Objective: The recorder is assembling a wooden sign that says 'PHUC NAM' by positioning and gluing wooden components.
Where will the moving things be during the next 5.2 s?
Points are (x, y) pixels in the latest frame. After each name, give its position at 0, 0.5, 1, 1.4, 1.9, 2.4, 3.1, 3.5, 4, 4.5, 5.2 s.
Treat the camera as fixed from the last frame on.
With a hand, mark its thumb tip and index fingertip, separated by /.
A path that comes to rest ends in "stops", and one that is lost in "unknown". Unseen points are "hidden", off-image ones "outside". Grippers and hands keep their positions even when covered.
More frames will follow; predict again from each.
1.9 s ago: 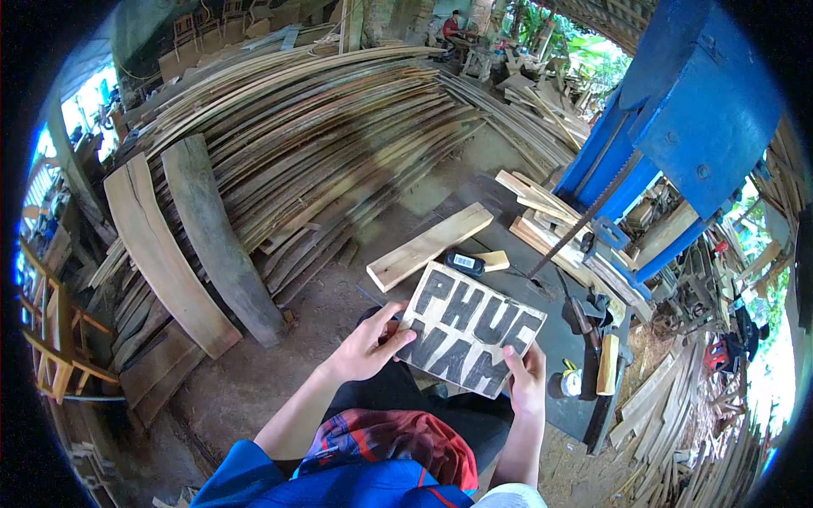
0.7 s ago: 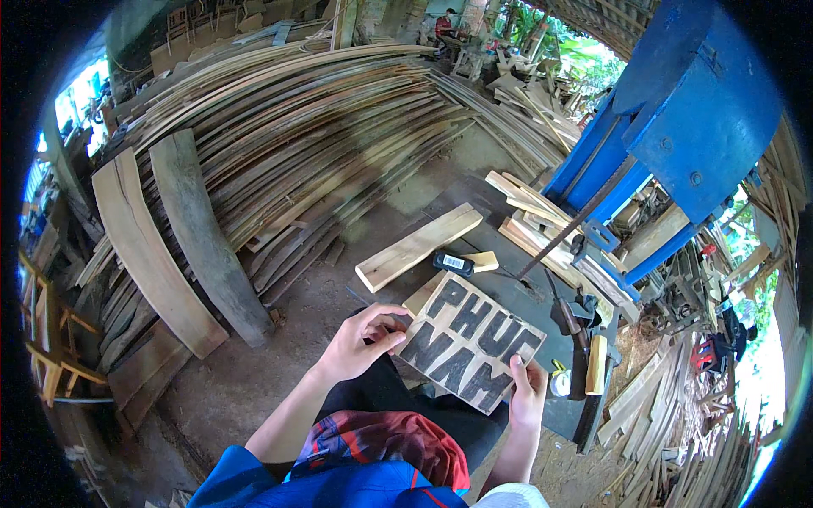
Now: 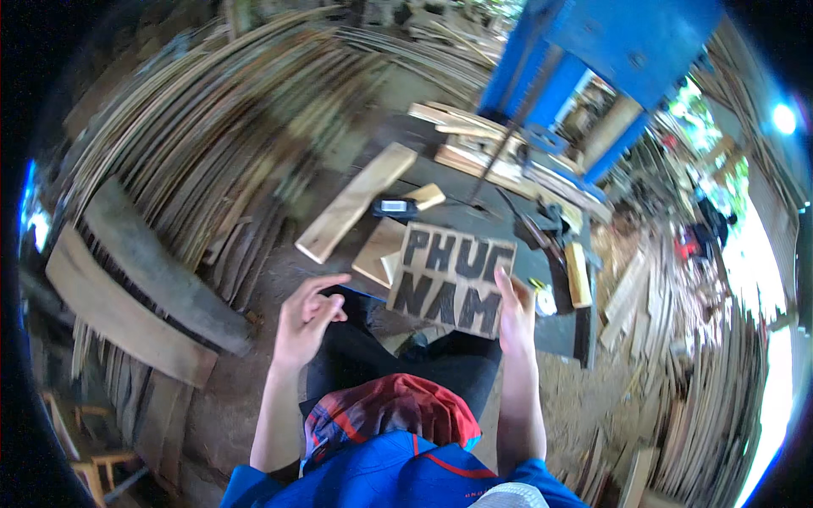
PHUC NAM sign: (452, 279) (598, 161) (572, 133) (571, 139) (571, 133) stops
wide flat wooden block: hidden (424, 263) (424, 263) (424, 263) (424, 263) (424, 263) (424, 263) (424, 263) (421, 260) (442, 247) (509, 258)
narrow wooden block: hidden (492, 271) (492, 271) (492, 271) (492, 271) (492, 271) (511, 239) (511, 239) (510, 238) (519, 244) (482, 282)
left hand: (340, 299)/(342, 280) (348, 283)/(352, 276) (350, 268)/(353, 263) (362, 286)/(363, 279) (364, 286)/(366, 278) (414, 286)/(403, 243) (419, 276)/(411, 244) (413, 247)/(405, 245) (433, 252)/(423, 226) (427, 266)/(421, 219) (472, 298)/(461, 268)
right hand: (501, 268)/(495, 290) (621, 188)/(619, 182) (597, 139)/(602, 134) (597, 146)/(609, 143) (576, 160)/(614, 156) (477, 274)/(507, 253) (501, 253)/(520, 237) (490, 259)/(511, 240) (494, 257)/(510, 241) (506, 260)/(522, 242) (486, 308)/(491, 282)

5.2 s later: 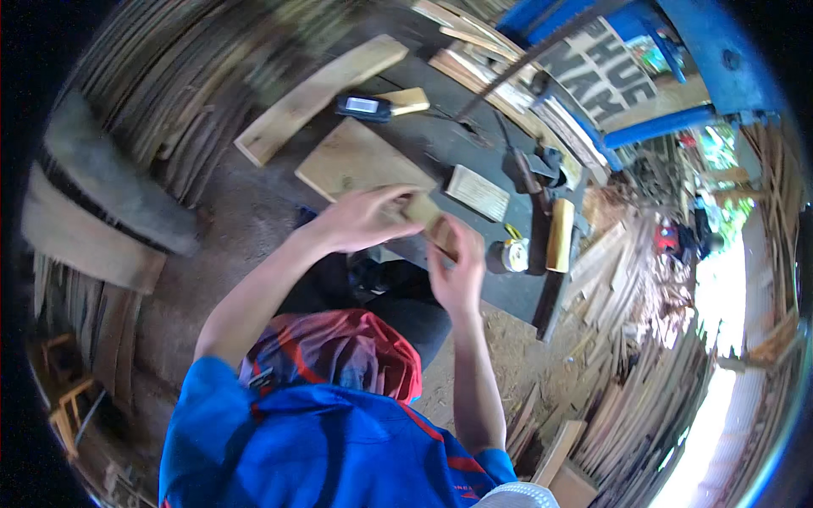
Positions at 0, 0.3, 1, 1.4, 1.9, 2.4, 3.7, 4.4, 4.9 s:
wide flat wooden block: (478, 192) (478, 192) (478, 192) (473, 185) (463, 114) outside (166, 25) (420, 93) (414, 52)
narrow wooden block: (432, 224) (368, 186) stops
left hand: (419, 234)/(412, 192) (342, 194)/(337, 175) (351, 201)/(369, 161) (364, 188)/(361, 154) (411, 107)/(430, 122) (215, 210)/(412, 31) (202, 156)/(199, 122) (334, 139)/(348, 108) (358, 118)/(359, 78)
right hand: (434, 245)/(446, 217) (377, 211)/(384, 176) (445, 226)/(466, 212) (475, 212)/(488, 171) (454, 156)/(557, 95) unknown

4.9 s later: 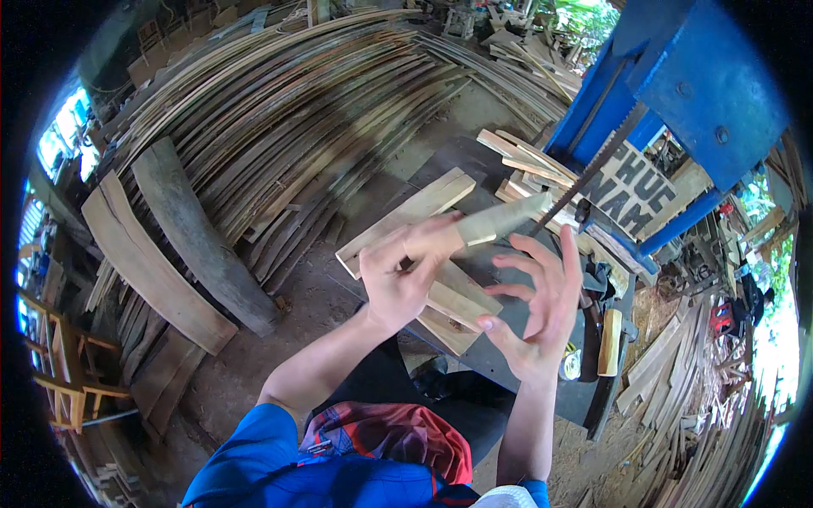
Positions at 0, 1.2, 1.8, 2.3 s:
wide flat wooden block: (495, 222) (432, 184) (501, 290) (539, 289)
left hand: (456, 259)/(459, 232) (401, 235)/(396, 218) (455, 325)/(472, 309) (441, 313)/(443, 282)
right hand: (472, 318)/(564, 225) (491, 317)/(580, 227) (503, 303)/(500, 291) (560, 284)/(576, 287)

